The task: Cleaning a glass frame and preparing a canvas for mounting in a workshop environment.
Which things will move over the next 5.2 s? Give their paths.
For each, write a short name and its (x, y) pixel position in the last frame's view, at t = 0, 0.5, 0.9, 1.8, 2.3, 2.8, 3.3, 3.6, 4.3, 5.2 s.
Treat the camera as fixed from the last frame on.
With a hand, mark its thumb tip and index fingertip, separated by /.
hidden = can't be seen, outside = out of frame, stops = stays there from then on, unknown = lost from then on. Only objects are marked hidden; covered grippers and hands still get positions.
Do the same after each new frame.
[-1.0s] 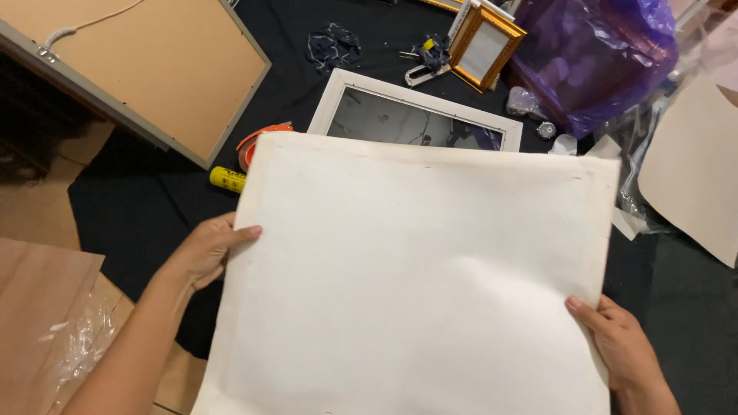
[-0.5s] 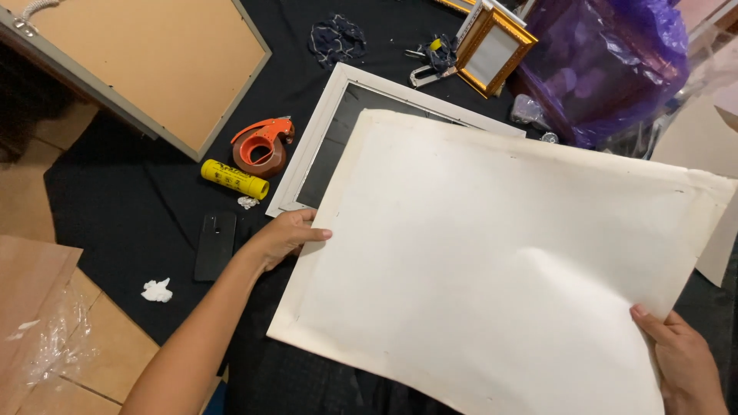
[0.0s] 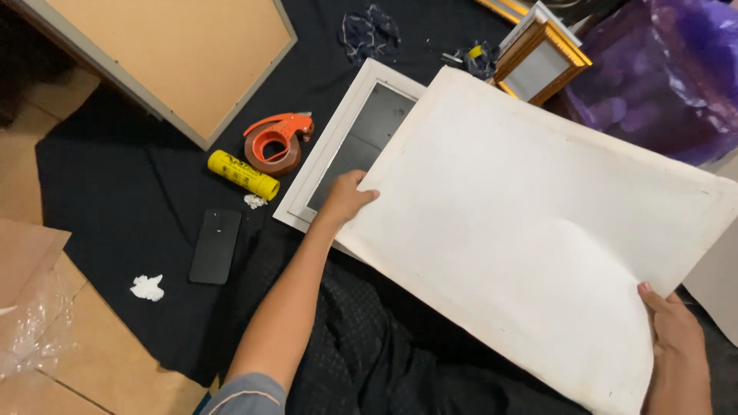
white canvas sheet: (533, 231) (497, 206) (492, 210) (489, 216) (488, 215) (488, 214) (491, 212) (493, 205) (489, 209) (485, 210)
left hand: (377, 194)/(373, 186) (366, 181)/(365, 171) (363, 188)/(357, 184) (359, 194)/(350, 194) (356, 195)/(348, 197) (357, 194)/(348, 196) (362, 188)/(353, 190) stops
right hand: (643, 287)/(644, 280) (612, 257)/(617, 265) (604, 254)/(605, 257) (593, 253)/(593, 251) (591, 254)/(591, 251) (588, 253)/(590, 247) (595, 254)/(596, 254) (602, 254)/(604, 249) (594, 255)/(596, 252) (588, 248)/(588, 250)

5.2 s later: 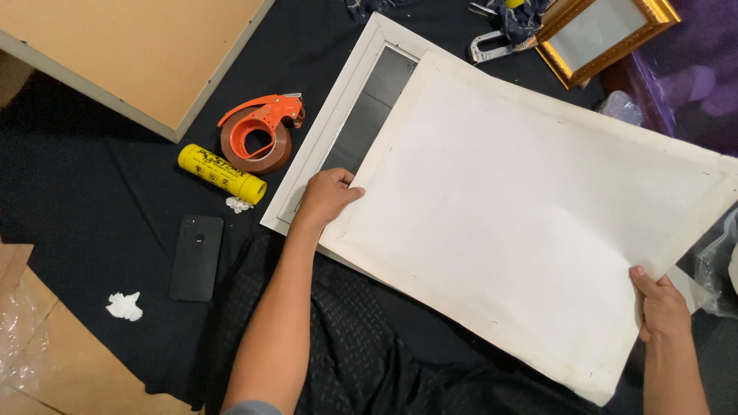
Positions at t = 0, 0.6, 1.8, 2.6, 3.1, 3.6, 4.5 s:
white canvas sheet: (512, 219) (514, 214) (461, 248) (301, 314) (253, 320) (156, 312) (210, 381)
left hand: (362, 191)/(355, 192) (361, 188)/(354, 188) (196, 253)/(183, 241) (13, 357)/(7, 345) outside outside (385, 411)/(378, 405)
right hand: (634, 267)/(633, 266) (640, 263)/(640, 272) (679, 317)/(672, 300) (536, 346)/(521, 331) (492, 363)/(476, 338) outside/(358, 385) outside

